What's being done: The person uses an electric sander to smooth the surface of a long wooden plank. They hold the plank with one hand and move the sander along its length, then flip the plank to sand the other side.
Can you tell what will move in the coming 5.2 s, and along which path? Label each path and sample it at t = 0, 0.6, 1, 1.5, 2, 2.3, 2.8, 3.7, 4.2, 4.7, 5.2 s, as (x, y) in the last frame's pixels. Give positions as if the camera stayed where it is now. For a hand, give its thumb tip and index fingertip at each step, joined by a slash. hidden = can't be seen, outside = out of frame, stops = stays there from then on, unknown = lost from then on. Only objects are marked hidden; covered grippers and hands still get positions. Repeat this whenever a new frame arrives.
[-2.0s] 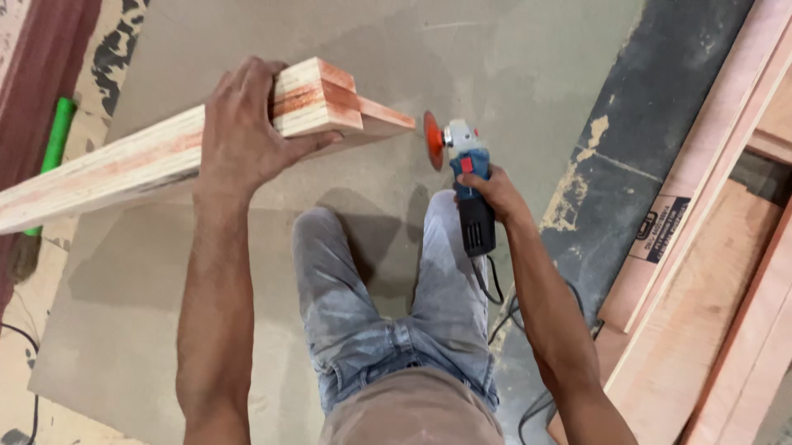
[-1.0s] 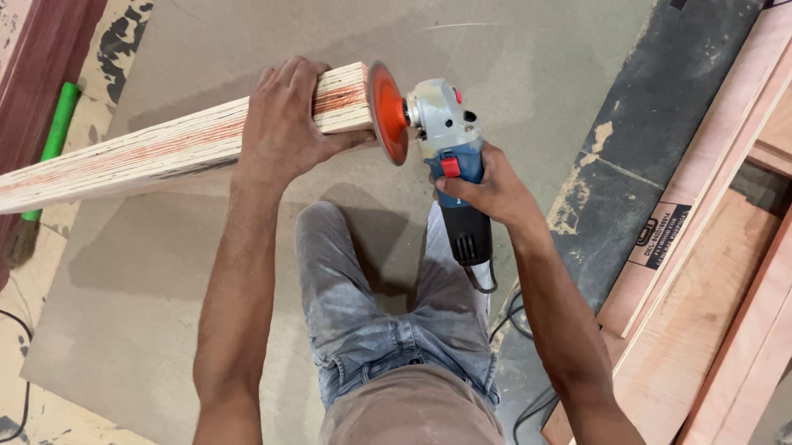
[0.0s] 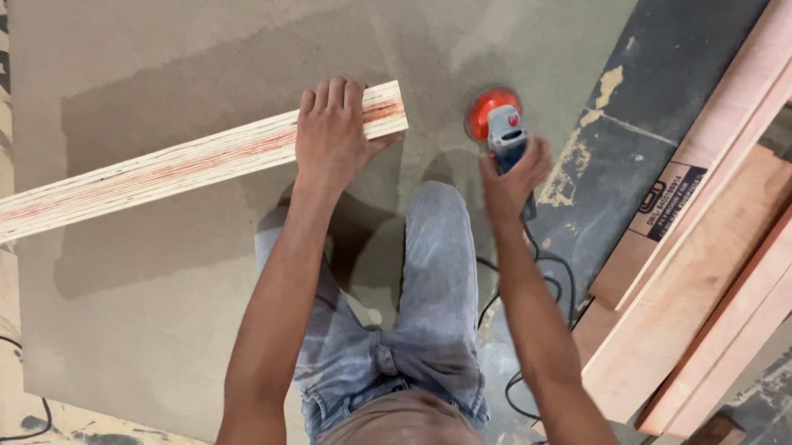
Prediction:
plywood panel with pale, faintly red-streaked edge: (198, 161) (139, 93) outside outside outside outside outside outside outside outside (30, 419)
left hand: (396, 137)/(356, 91) (396, 124)/(357, 77) (405, 133)/(365, 67) (221, 191)/(218, 149) (123, 213)/(56, 197) (148, 201)/(82, 191) (175, 203)/(132, 181) (274, 164)/(238, 128) (277, 175)/(231, 136) (277, 171)/(225, 132) (203, 193)/(168, 168)
right hand: (486, 161)/(531, 142) (429, 114)/(432, 115) (448, 103)/(449, 91) (311, 169)/(304, 116) (201, 208)/(160, 161) (202, 183)/(173, 139) (275, 163)/(244, 117) (302, 161)/(273, 94) (257, 155)/(270, 110) (283, 157)/(290, 100) (325, 146)/(311, 77)

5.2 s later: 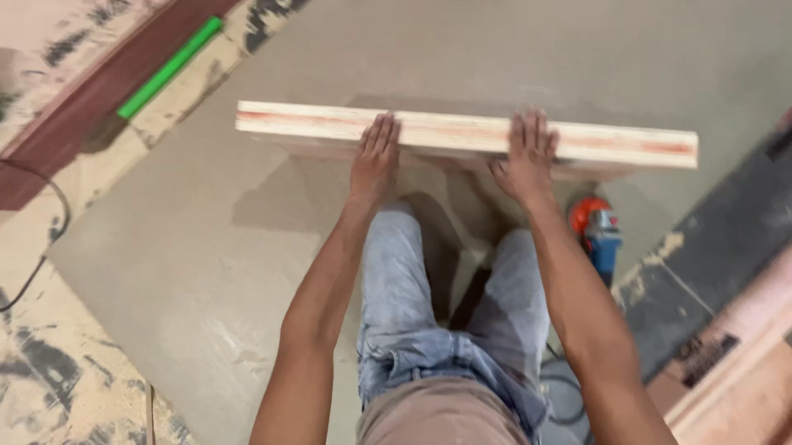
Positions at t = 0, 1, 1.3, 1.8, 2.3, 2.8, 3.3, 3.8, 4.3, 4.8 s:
plywood panel with pale, faintly red-streaked edge: (464, 136) (488, 141) (490, 132) (463, 150) (458, 172) (515, 69) outside outside hidden hidden
left hand: (393, 152)/(395, 121) (461, 169)/(475, 132) (456, 165)/(475, 130) (385, 157)/(387, 119) (336, 165)/(316, 182) (383, 165)/(386, 175) (511, 54)/(495, 61) (567, 162)/(585, 170) (696, 383)/(711, 370) (645, 387)/(656, 387)
right hand: (491, 166)/(521, 116) (542, 189)/(568, 142) (637, 180)/(693, 154) (500, 182)/(526, 132) (546, 192)/(560, 196) (558, 177)/(559, 180) (661, 96)/(657, 98) (553, 183)/(539, 169) (670, 377)/(643, 326) outside

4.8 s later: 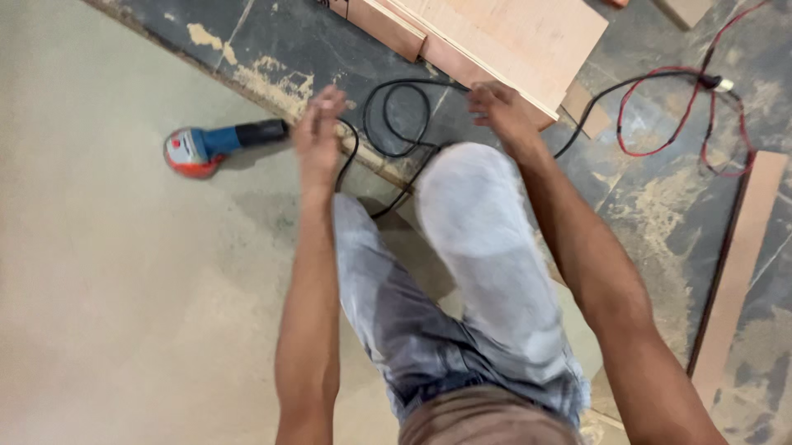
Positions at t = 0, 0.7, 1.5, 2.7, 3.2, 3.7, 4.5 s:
plywood panel with dark red stripe along its edge: (520, 37) (520, 37) (520, 37) (429, 50) (489, 91) (45, 346) outside
short plywood strip with black stamp: (377, 25) (349, 56) (341, 75) stops
long plywood strip with black lettering: (452, 59) (414, 86) (411, 94) (336, 70) stops
left hand: (326, 104)/(329, 88) (391, 74)/(363, 79) (369, 188)/(362, 187) (378, 40)/(376, 54) (407, 54)/(417, 47) (41, 313)/(88, 248) outside
right hand: (481, 88)/(473, 90) (457, 122)/(462, 108) (456, 131)/(452, 115) (468, 158)/(491, 121) (560, 213)/(573, 172) (464, 93)/(384, 13) (73, 286)/outside

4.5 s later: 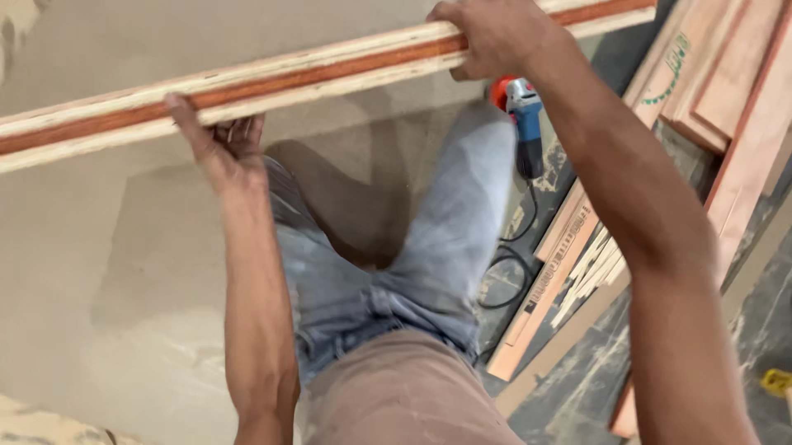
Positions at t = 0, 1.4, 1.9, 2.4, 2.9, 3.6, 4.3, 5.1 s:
blue electric sander with orange disc: (526, 121) (514, 125) (566, 105) (537, 28) outside (370, 8) (239, 40) (296, 23)
plywood panel with dark red stripe along its edge: (322, 74) (420, 31) outside outside outside outside outside outside
left hand: (175, 108)/(194, 90) (304, 34)/(238, 21) (338, 51)/outside (323, 46)/outside (204, 84)/(156, 42) (210, 102)/(181, 63) stops
right hand: (460, 73)/(439, 17) (499, 131)/(524, 126) (563, 95)/(564, 94) (569, 7)/(532, 17) outside (362, 34)/outside (250, 69)/(260, 27) (298, 52)/(312, 12)

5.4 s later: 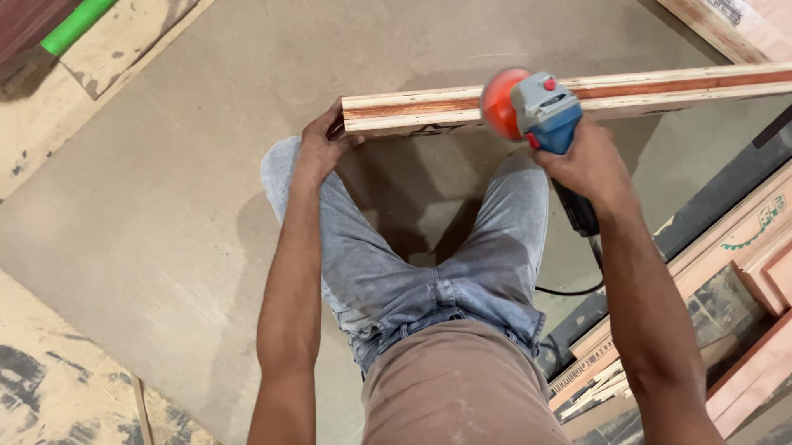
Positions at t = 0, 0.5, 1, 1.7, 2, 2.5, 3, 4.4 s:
blue electric sander with orange disc: (554, 129) (429, 128) (463, 127) (552, 127) (454, 126) (429, 127) (583, 126) (549, 123)
plywood panel with dark red stripe along its edge: (588, 94) (562, 100) (567, 102) (588, 95) (561, 98) (567, 98) (606, 94) (599, 97)
left hand: (360, 143)/(343, 100) (360, 141)/(346, 101) (362, 143)/(347, 100) (358, 140)/(342, 98) (358, 140)/(342, 98) (356, 139)/(343, 100) (356, 144)/(342, 101) (416, 139)/(400, 104)
right hand: (535, 157)/(561, 125) (432, 158)/(449, 124) (457, 154)/(477, 122) (536, 156)/(559, 127) (452, 157)/(468, 117) (433, 158)/(450, 125) (562, 155)/(588, 127) (539, 150)/(557, 117)

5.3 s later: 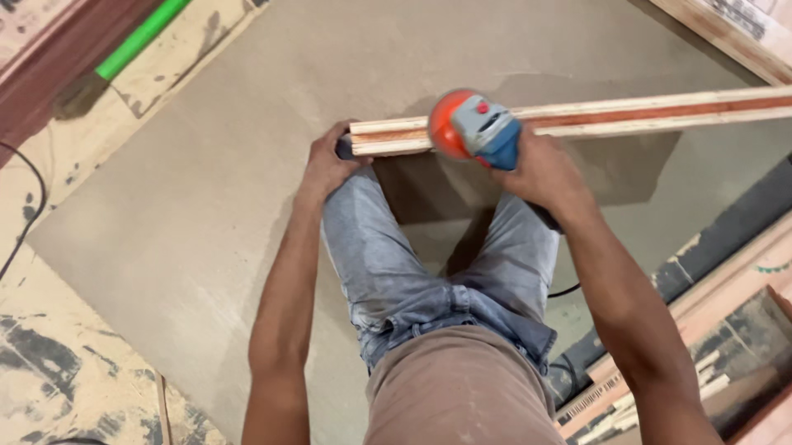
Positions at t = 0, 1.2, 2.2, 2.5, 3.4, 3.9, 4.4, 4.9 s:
blue electric sander with orange disc: (497, 143) (540, 146) (444, 145) (418, 141) (594, 144) (473, 142) (430, 145) (595, 148)
plywood panel with dark red stripe along its edge: (582, 119) (596, 117) (583, 119) (586, 119) (621, 112) (582, 119) (584, 119) (623, 116)
right hand: (495, 170)/(518, 134) (530, 174)/(556, 146) (444, 172)/(466, 142) (424, 171)/(443, 140) (572, 169)/(606, 140) (473, 171)/(495, 138) (434, 176)/(453, 142) (573, 174)/(602, 143)

